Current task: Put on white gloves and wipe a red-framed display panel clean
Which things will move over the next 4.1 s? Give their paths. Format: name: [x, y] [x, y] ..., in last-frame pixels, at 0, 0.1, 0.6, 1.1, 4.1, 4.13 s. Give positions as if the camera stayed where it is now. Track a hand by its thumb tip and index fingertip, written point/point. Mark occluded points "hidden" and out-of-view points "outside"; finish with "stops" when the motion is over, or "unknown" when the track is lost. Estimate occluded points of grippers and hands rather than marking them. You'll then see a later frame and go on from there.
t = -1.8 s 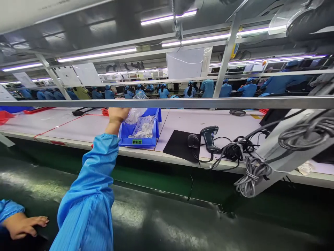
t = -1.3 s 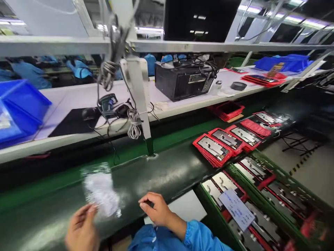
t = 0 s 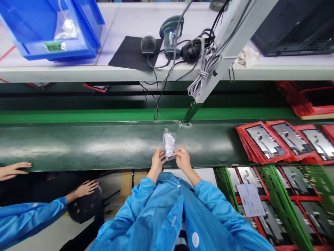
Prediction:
left hand: [159, 146]/[161, 151] [161, 145]/[166, 150] [172, 150]/[172, 150] [169, 155]/[169, 159] [145, 130]/[144, 129] [156, 137]/[155, 137]
right hand: [178, 155]/[172, 155] [178, 156]/[170, 153] [174, 154]/[175, 154] [172, 156]/[167, 151] [197, 146]/[196, 146] [198, 146]/[197, 146]

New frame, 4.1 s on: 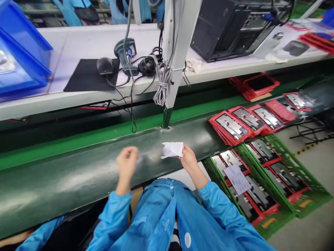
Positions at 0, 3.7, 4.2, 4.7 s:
left hand: [135, 149]/[134, 149] outside outside outside

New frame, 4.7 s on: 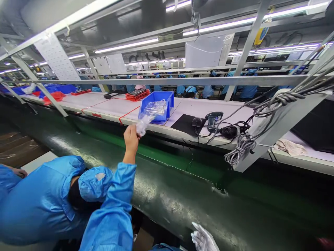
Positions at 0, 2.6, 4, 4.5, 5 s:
clear plastic bag: [150, 116] [170, 204] [141, 125] [144, 99] [165, 112]
white glove: [143, 125] [176, 214] [141, 142] [136, 119] [191, 230]
left hand: [134, 123]/[138, 132] [172, 213]/[173, 218] [136, 137]/[138, 134] [142, 108]/[140, 105] [192, 219]/[192, 207]
right hand: [199, 226]/[195, 222] [181, 213]/[181, 218] unknown

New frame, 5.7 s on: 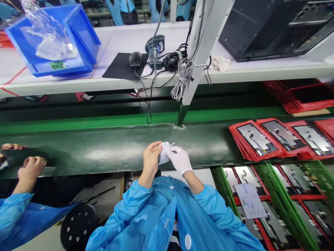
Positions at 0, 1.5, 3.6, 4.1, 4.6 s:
white glove: [165, 152] [162, 150] [142, 150] [159, 150] [158, 147]
left hand: [164, 145]/[161, 143] [157, 143]/[155, 152] [140, 141]/[151, 138] [161, 142]/[166, 136] [155, 139]/[160, 136]
right hand: [165, 150]/[166, 153] [168, 141]/[168, 145] [151, 157]/[149, 154] [160, 163]/[158, 158] [162, 161]/[161, 159]

